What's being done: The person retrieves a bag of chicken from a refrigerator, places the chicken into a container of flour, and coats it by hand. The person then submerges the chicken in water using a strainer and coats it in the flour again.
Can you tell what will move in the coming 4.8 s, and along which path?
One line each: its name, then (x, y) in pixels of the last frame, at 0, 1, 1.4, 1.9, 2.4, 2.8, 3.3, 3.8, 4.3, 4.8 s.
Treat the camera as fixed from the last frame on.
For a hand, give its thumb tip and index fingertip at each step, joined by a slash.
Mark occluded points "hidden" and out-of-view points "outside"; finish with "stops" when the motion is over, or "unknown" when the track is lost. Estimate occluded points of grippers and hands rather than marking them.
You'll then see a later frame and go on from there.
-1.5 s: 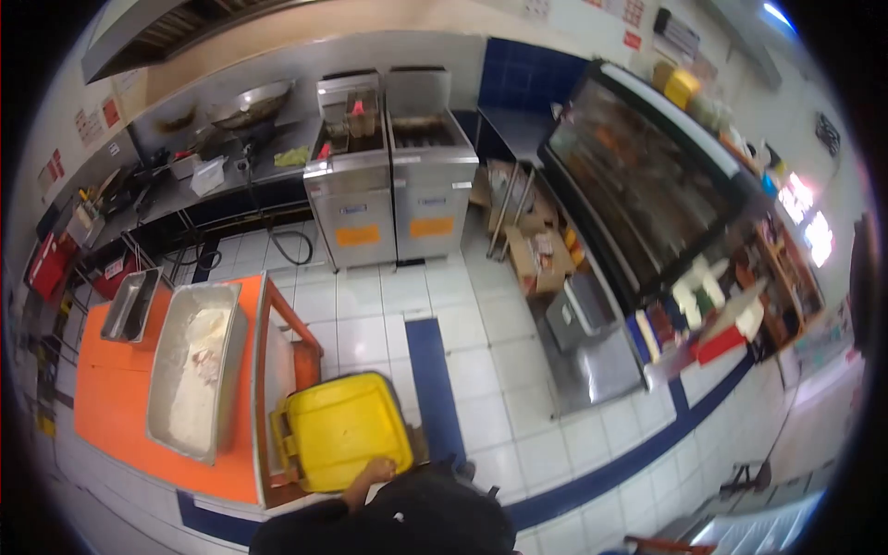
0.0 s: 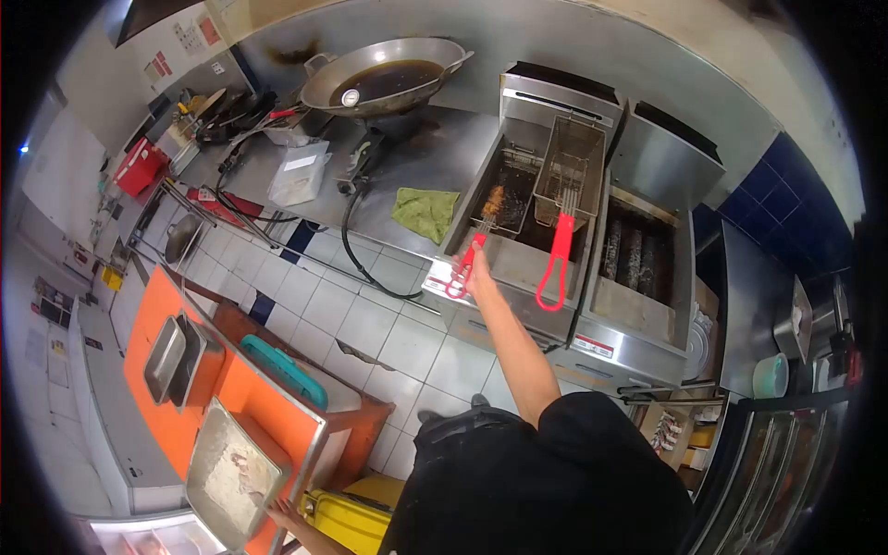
large steel pan of flour: (236, 476) (234, 454) (239, 447) (259, 458) (275, 440) (271, 432) (260, 429) stops
fryer basket with red handle: (505, 201) (412, 128) hidden hidden hidden hidden hidden hidden hidden hidden
left hand: (259, 506)/(267, 504) (252, 437)/(262, 437) (257, 436)/(269, 433) (263, 485)/(269, 482) (275, 420)/(285, 409) (255, 401)/(264, 390) (231, 399)/(229, 406) (233, 425)/(233, 429) (247, 439)/(250, 450) (232, 423)/(232, 428)
right hand: (476, 242)/(460, 254) (473, 246)/(481, 256) (354, 214)/(358, 216) (241, 345)/(244, 345) (215, 359)/(221, 355) (213, 349)/(218, 346) (199, 363)/(197, 363) (215, 421)/(215, 424) (223, 425)/(221, 425) (223, 425)/(222, 430)

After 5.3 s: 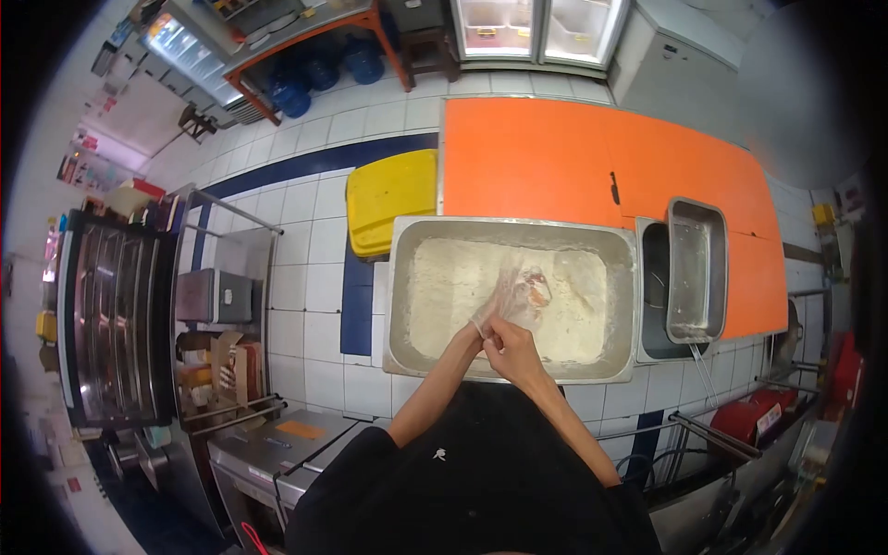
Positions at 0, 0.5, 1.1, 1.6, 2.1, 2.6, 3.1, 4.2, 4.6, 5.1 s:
chicken piece: (536, 289) (536, 289) (543, 314) (547, 313) (511, 295) (529, 285) (529, 285) (495, 283) stops
chicken piece: (531, 320) (531, 320) (531, 320) (531, 320) (531, 320) (527, 332) (512, 334) (506, 340) (515, 340) (549, 273)
left hand: (511, 288)/(504, 265) (483, 269)/(465, 252) (543, 325)/(530, 293) (553, 320)/(546, 297) (515, 300)/(517, 275) (540, 328)/(531, 314) (521, 314)/(507, 303) (512, 297)/(493, 279) (527, 335)/(507, 330) (531, 295)/(524, 279)
right hand: (489, 338)/(491, 333) (567, 318)/(571, 316) (609, 281)/(614, 280) (614, 321)/(620, 319) (609, 320)/(612, 320) (614, 326)/(618, 326) (618, 329)/(620, 331) stops

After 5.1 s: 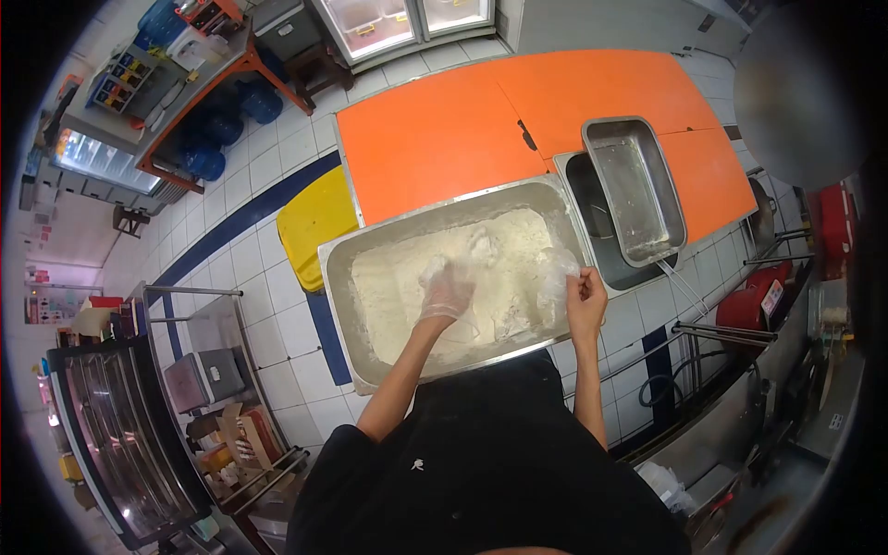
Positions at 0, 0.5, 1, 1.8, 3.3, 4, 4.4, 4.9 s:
small chicken piece: (515, 323) (522, 282) (501, 303) hidden hidden hidden hidden hidden
left hand: (468, 275)/(457, 262) (532, 296)/(519, 275) (508, 318)/(498, 292) (440, 311)/(434, 302) (478, 245)/(471, 236) (463, 265)/(449, 248) (501, 277)/(497, 273) (504, 266)/(499, 264)
right hand: (570, 275)/(573, 276) (584, 278)/(587, 282) (572, 274)/(573, 274) (510, 284)/(522, 264) (531, 277)/(532, 268) (551, 258)/(539, 252) (512, 281)/(509, 260) (517, 266)/(514, 261)

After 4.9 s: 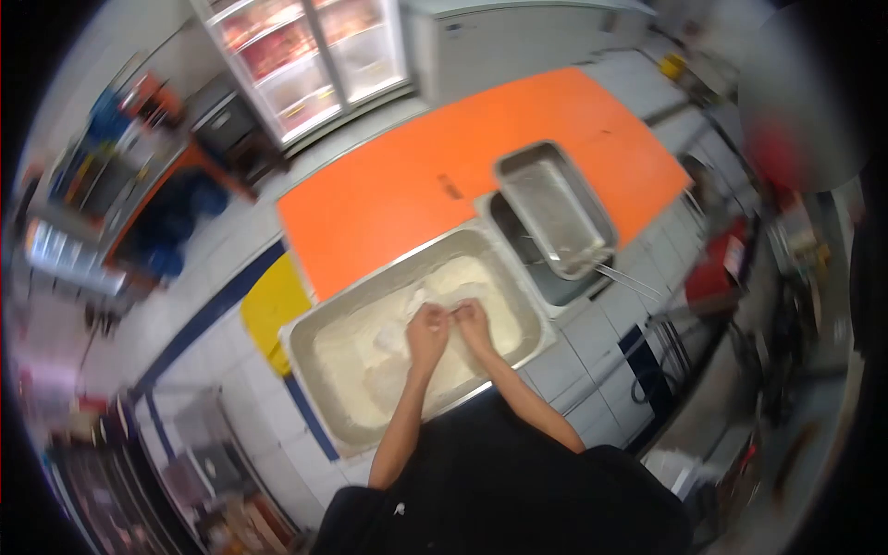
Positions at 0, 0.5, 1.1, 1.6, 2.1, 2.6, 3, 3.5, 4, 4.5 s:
chicken piece: (393, 337) (393, 337) (393, 337) (393, 337) (393, 337) (393, 337) (393, 337) (393, 337) (406, 326) (424, 351)
chicken piece: (418, 305) (418, 305) (418, 305) (418, 305) (418, 305) (418, 305) (418, 305) (418, 305) (422, 305) (441, 330)
left hand: (446, 314)/(441, 313) (450, 310)/(446, 310) (460, 328)/(456, 324) (442, 344)/(441, 340) (462, 369)/(460, 364) (384, 362)/(384, 356) (399, 369)/(398, 359) (363, 330)/(345, 329) (409, 316)/(396, 319) (429, 360)/(411, 354)
right hand: (460, 311)/(457, 307) (463, 309)/(458, 304) (454, 294)/(436, 300) (435, 286)/(406, 303) (420, 310)/(409, 299) (416, 367)/(420, 356) (394, 383)/(381, 371) (413, 374)/(402, 369) (417, 312)/(418, 303) (452, 353)/(445, 335)

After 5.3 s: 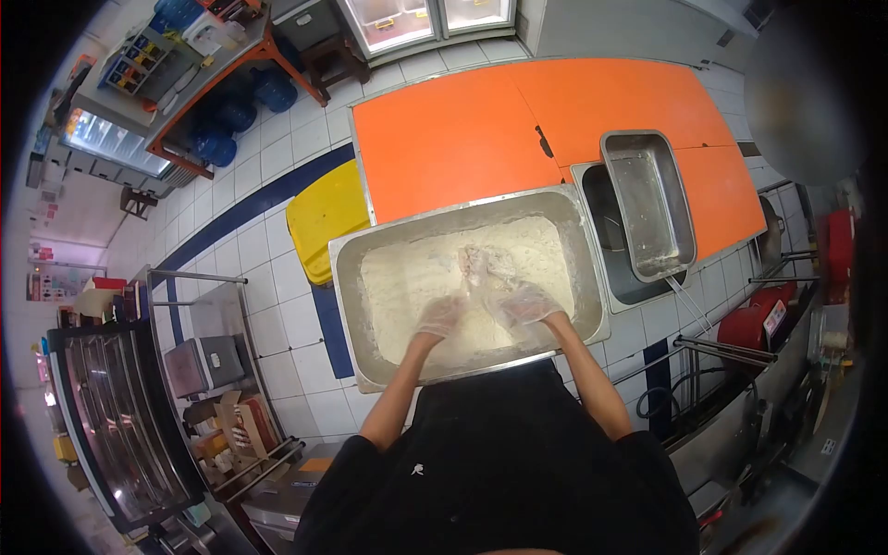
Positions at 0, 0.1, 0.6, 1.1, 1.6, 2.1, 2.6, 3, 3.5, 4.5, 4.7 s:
chicken piece: (475, 264) (475, 264) (475, 264) (467, 266) (468, 266) (427, 294) (440, 282) (434, 315) stops
chicken piece: (497, 264) (497, 264) (497, 264) (496, 277) (488, 267) (474, 261) (472, 260) (489, 269) stops
left hand: (464, 307)/(464, 296) (456, 315)/(451, 310) (498, 307)/(491, 290) (475, 280)/(467, 275) (468, 283)/(463, 285) (448, 289)/(434, 287) (447, 266)/(436, 267) (482, 269)/(470, 256) (469, 258)/(479, 279) (478, 259)/(466, 270) (488, 275)/(478, 273)
right hand: (501, 311)/(499, 305) (504, 299)/(505, 294) (516, 277)/(502, 280) (478, 303)/(479, 278) (478, 298)/(486, 267) (485, 270)/(479, 274) (471, 265)/(478, 258) (491, 270)/(493, 267) (484, 277)/(485, 266) (488, 270)/(500, 260) (498, 268)/(505, 253)

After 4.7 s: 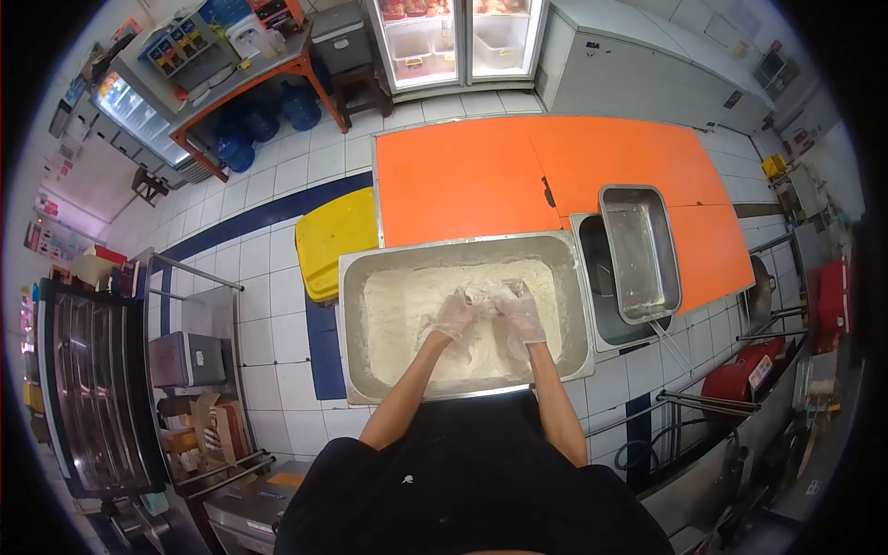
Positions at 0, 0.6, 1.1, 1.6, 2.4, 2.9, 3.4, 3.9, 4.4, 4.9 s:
chicken piece: (430, 333) (430, 333) (430, 333) (430, 333) (430, 333) (461, 341) (475, 343) (462, 296) (488, 308) (544, 324)
left hand: (484, 307)/(474, 306) (491, 294)/(484, 289) (494, 287)/(486, 295) (487, 283)/(493, 292) (505, 330)/(502, 331) (471, 325)/(455, 317) (472, 332)/(468, 327) (475, 294)/(464, 279) (497, 305)/(490, 291) (545, 324)/(543, 325)
right hand: (495, 298)/(503, 286) (541, 286)/(523, 278) (500, 287)/(495, 288) (512, 281)/(499, 279) (517, 283)/(511, 280) (470, 322)/(471, 296) (492, 326)/(496, 321) (490, 303)/(489, 300) (507, 287)/(488, 290) (554, 281)/(519, 274)

